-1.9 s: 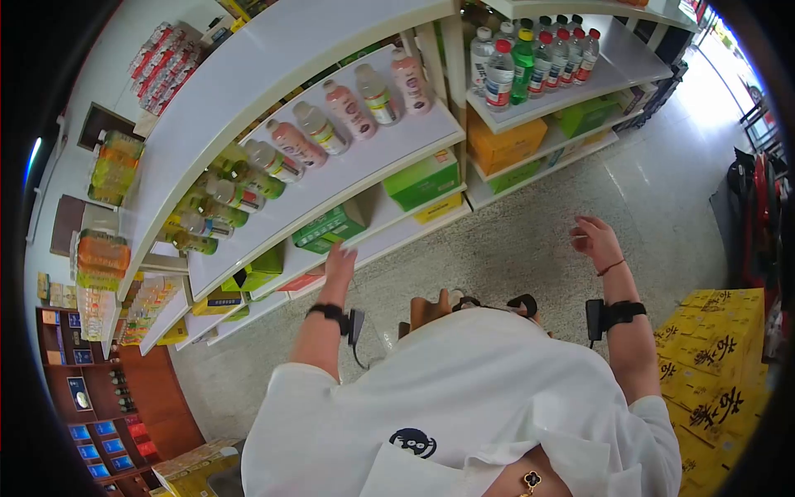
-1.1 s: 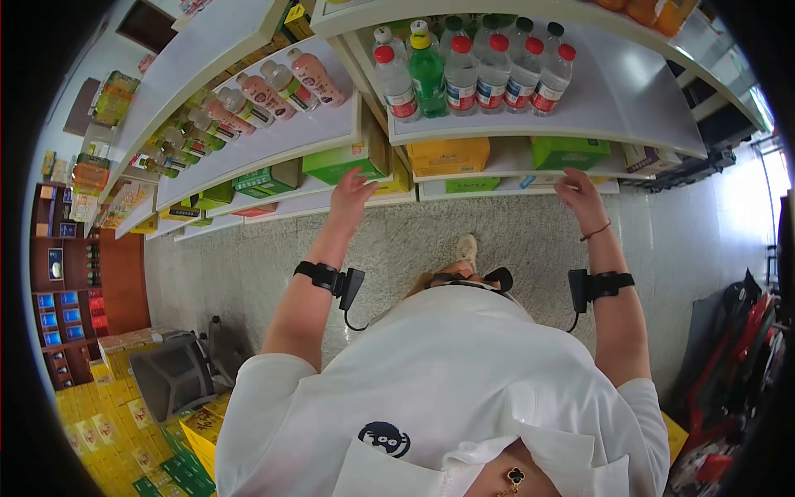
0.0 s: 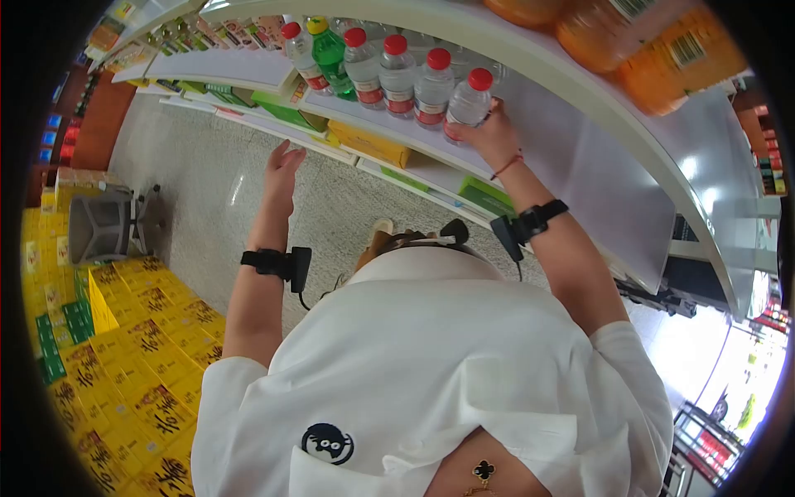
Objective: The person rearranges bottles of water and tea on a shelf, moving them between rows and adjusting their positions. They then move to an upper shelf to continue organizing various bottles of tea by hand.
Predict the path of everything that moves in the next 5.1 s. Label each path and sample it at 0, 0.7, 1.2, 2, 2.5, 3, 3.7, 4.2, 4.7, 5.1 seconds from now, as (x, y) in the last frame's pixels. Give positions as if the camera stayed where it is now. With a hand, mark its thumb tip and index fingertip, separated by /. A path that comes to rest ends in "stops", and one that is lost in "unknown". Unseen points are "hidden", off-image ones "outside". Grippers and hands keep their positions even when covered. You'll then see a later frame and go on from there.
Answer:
red-capped water bottle: (470, 106) (582, 188) (659, 248) (693, 267) (695, 265) (690, 256) stops
green-capped water bottle: (480, 92) (480, 92) (480, 92) (480, 92) (480, 92) (480, 92) (480, 92) (480, 92) (480, 92) (489, 68)
left hand: (304, 151)/(289, 142) (313, 254)/(304, 243) (355, 267)/(341, 256) (496, 282)/(469, 268) (507, 286)/(476, 272) (506, 288)/(477, 274) (498, 290)/(472, 277) (457, 235)/(432, 221) (518, 123)/(472, 83) (514, 79)/(466, 52)
right hand: (451, 128)/(482, 102) (564, 184)/(585, 168) (649, 239)/(658, 232) (678, 257)/(687, 246) (679, 253)/(689, 241) (660, 253)/(669, 239) (658, 246)/(665, 237) (657, 256)/(666, 254) (630, 255)/(637, 248) (626, 266)/(630, 259)

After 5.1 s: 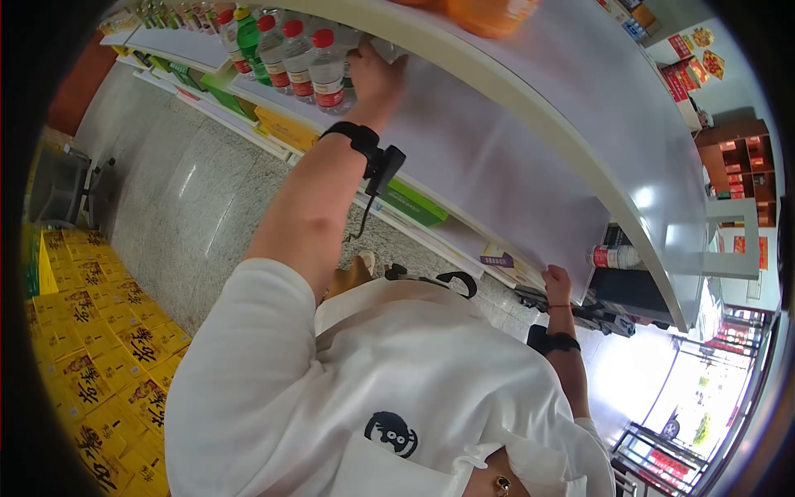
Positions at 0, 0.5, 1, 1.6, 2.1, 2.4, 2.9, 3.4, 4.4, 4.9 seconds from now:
green-capped water bottle: (386, 53) (428, 109) (560, 219) (585, 233) (601, 245) (601, 244) (597, 240) (606, 241) (599, 244) (599, 244)
red-capped water bottle: (328, 73) (328, 73) (328, 73) (328, 73) (328, 73) (328, 73) (328, 73) (328, 73) (330, 70) (488, 149)
left hand: (406, 61)/(361, 36) (446, 99)/(424, 69) (567, 224)/(566, 189) (580, 232)/(567, 189) (468, 149)/(433, 130) (417, 136)/(389, 125) (344, 146)/(333, 141) (323, 134)/(302, 132) (348, 83)/(316, 80) (492, 170)/(468, 146)
right hand: (543, 272)/(549, 265) (539, 264)/(544, 255) (522, 241)/(545, 221) (560, 239)/(569, 237) (578, 241)/(588, 241) (575, 241)/(586, 246) (571, 237)/(587, 235) (579, 238)/(591, 237) (541, 243)/(551, 235) (529, 235)/(536, 221)

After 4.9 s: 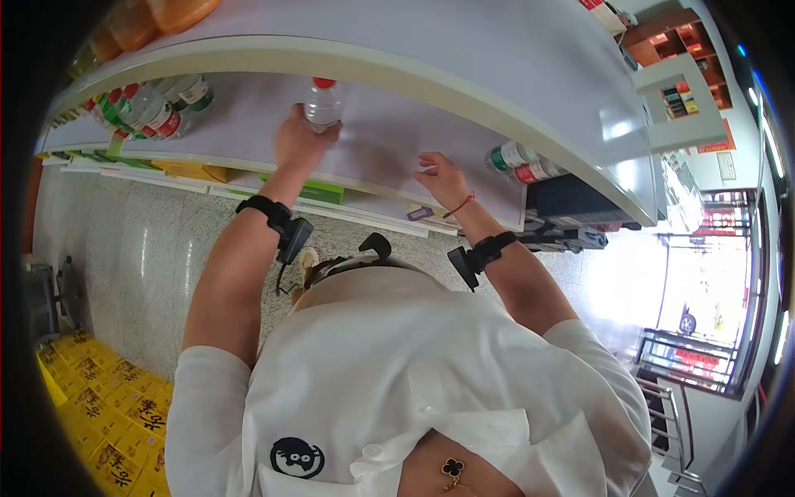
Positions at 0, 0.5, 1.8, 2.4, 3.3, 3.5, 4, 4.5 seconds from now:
red-capped water bottle: (323, 106) (445, 129) (482, 143) (490, 146) (483, 142) stops
left hand: (337, 124)/(306, 112) (452, 146)/(427, 118) (478, 159)/(473, 135) (488, 158)/(486, 130) (469, 155)/(467, 128) (426, 148)/(427, 115) (202, 125)/(181, 124) (172, 164)/(158, 161)
right hand: (415, 175)/(422, 157) (487, 207)/(491, 195) (495, 217)/(496, 203) (493, 217)/(494, 203) (492, 216)/(492, 203) (497, 215)/(497, 203) (459, 199)/(461, 195) (215, 124)/(221, 91)

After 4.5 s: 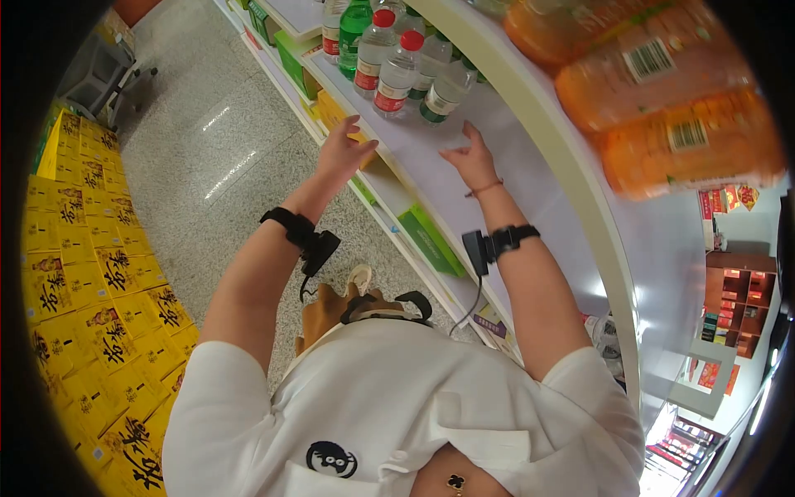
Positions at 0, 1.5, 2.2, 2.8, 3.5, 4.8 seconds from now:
green-capped water bottle: (447, 92) (559, 286) (574, 321) (581, 304) stops
left hand: (374, 145)/(355, 122) (556, 298)/(562, 271) (578, 328)/(584, 317) (564, 314)/(573, 293) (559, 311)/(573, 289) (408, 97)/(380, 70)
right hand: (439, 152)/(462, 127) (549, 294)/(565, 291) (567, 321)/(574, 317) (535, 351)/(541, 342) (532, 349)/(538, 339) (528, 341)/(537, 339)

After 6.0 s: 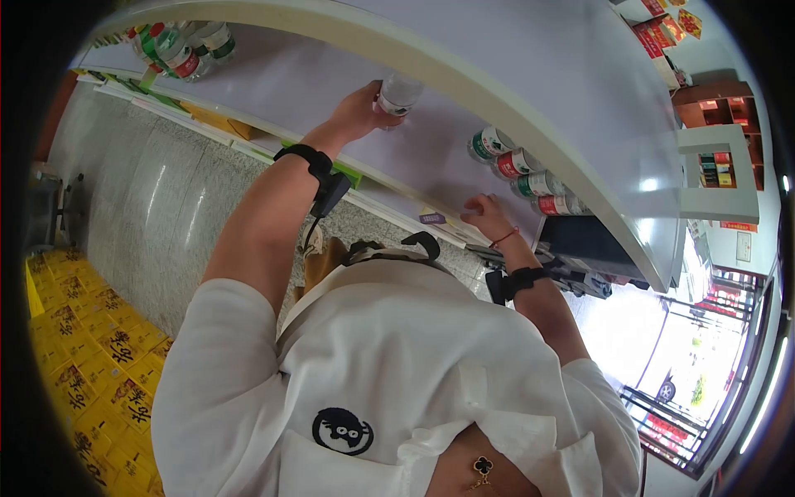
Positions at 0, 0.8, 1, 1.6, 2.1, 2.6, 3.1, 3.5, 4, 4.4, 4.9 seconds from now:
red-capped water bottle: (397, 97) (444, 110) (461, 118) (466, 118) (468, 122) (457, 120) stops
green-capped water bottle: (216, 40) (216, 40) (216, 40) (216, 40) (216, 40) (216, 40) (216, 40) (219, 28) (293, 54) (345, 84) (415, 107)
left hand: (400, 120)/(388, 91) (447, 130)/(431, 111) (461, 136)/(448, 112) (464, 135)/(453, 111) (458, 144)/(450, 109) (272, 87)/(249, 74) (177, 76)/(157, 71) (182, 77)/(163, 68) (257, 94)/(257, 59) (337, 115)/(340, 86) (414, 124)/(407, 97)
right hand: (462, 220)/(468, 207) (483, 225)/(489, 218) (485, 224)/(490, 217) (485, 224)/(489, 216) (487, 222)/(488, 215) (405, 173)/(405, 167) (226, 68)/(242, 40) (208, 49)/(220, 28) (277, 79)/(294, 57) (331, 109)/(346, 91) (435, 200)/(442, 192)

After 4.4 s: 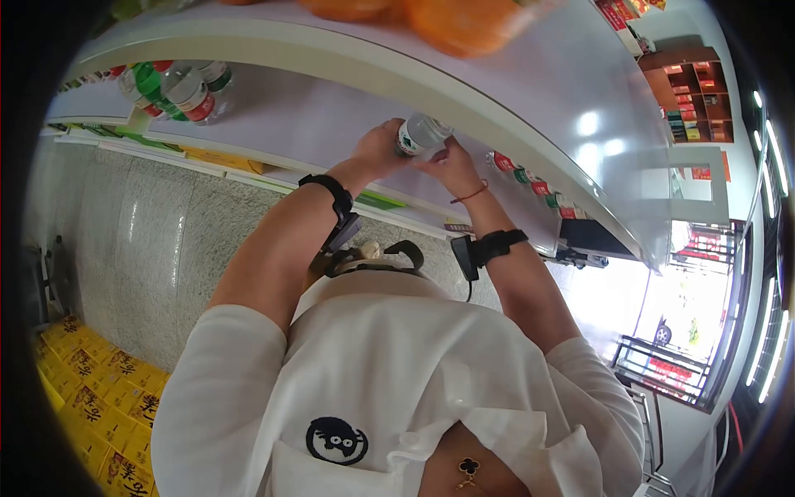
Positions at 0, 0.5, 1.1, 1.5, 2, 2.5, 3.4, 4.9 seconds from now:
green-capped water bottle: (422, 134) (470, 145) (486, 143) stops
red-capped water bottle with blue picture: (189, 92) (189, 92) (189, 92) (189, 92) (189, 92) (189, 92) (191, 81) (453, 126)
left hand: (409, 161)/(405, 129) (467, 160)/(457, 133) (482, 158)/(473, 133) (485, 156)/(475, 131) (485, 156)/(473, 131) (440, 152)/(432, 116) (191, 128)/(179, 103) (451, 140)/(440, 114)
right hand: (417, 162)/(424, 141) (486, 223)/(488, 214) (489, 222)/(486, 213) (490, 223)/(486, 214) (488, 224)/(486, 215) (485, 220)/(486, 215) (189, 121)/(211, 84) (470, 213)/(472, 205)

